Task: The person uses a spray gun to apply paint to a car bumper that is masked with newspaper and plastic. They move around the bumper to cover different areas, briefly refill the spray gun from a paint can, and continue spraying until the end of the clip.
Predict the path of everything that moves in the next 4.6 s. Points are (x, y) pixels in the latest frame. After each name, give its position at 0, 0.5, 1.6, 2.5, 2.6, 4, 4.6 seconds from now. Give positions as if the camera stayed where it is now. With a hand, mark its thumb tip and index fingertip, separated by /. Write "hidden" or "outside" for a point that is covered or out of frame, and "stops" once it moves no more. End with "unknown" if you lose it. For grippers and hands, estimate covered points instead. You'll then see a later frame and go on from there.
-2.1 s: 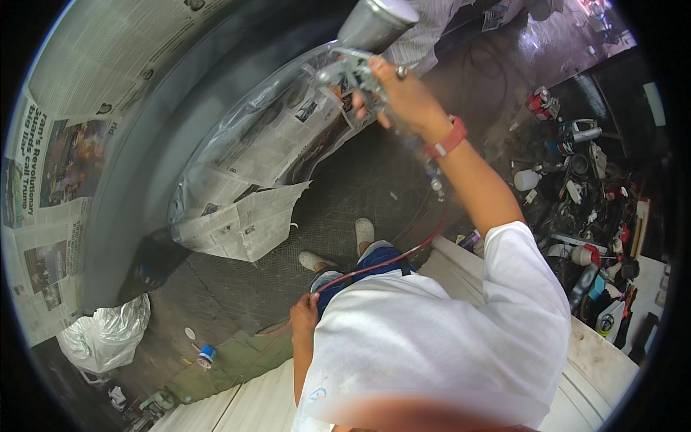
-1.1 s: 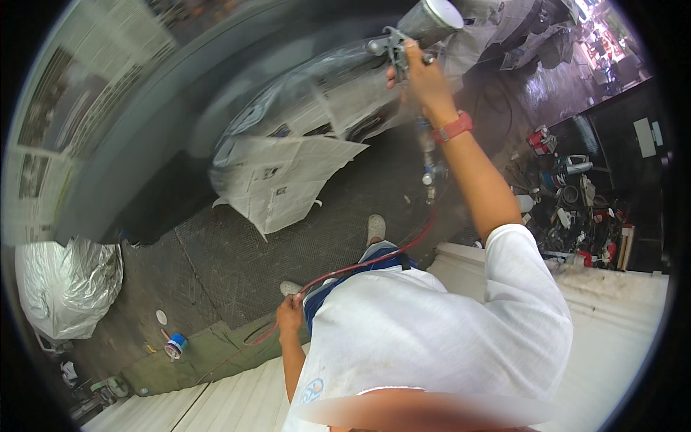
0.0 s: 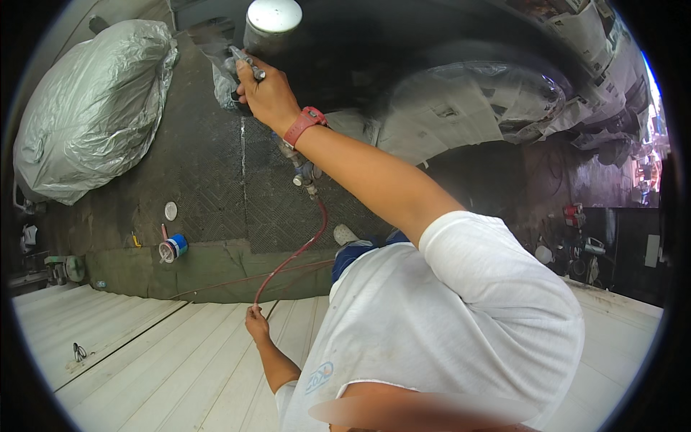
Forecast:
metal paint spray gun with cup: (253, 56) (436, 52) (592, 110) (594, 105) (592, 104) (228, 44) (491, 50)
red air hose: (294, 255) (364, 239) (494, 215) (494, 196) (490, 199) (292, 234) (384, 230)
left hand: (256, 303)/(259, 308) (300, 263)/(293, 265) (440, 205)/(426, 207) (425, 196)/(411, 206) (417, 199)/(404, 209) (243, 270)/(245, 275) (301, 235)/(292, 237)
right hand: (240, 63)/(240, 60) (426, 58)/(416, 55) (594, 111)/(583, 109) (597, 104)/(585, 102) (595, 103)/(582, 101) (226, 42)/(224, 52) (492, 49)/(476, 56)

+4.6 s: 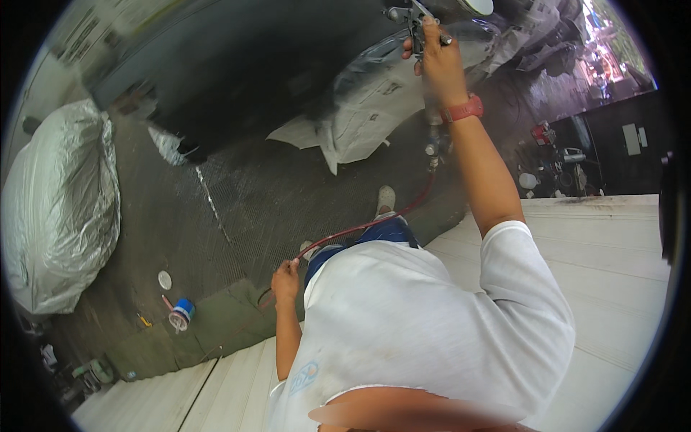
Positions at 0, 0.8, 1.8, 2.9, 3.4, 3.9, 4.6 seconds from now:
metal paint spray gun with cup: (423, 18) (533, 30) (534, 18) (172, 61) (124, 75) outside (538, 21)
red air hose: (373, 224) (473, 158) (471, 149) (293, 255) (295, 249) (378, 213) (475, 154)
left hand: (297, 260)/(290, 264) (419, 171)/(405, 178) (402, 166)/(392, 179) (256, 312)/(261, 316) (269, 306)/(272, 310) (304, 254)/(295, 257) (420, 171)/(407, 178)
right hand: (425, 18)/(409, 29) (537, 29)/(525, 33) (537, 16)/(524, 20) (160, 70)/(165, 77) (119, 74)/(133, 95) outside (542, 20)/(528, 25)

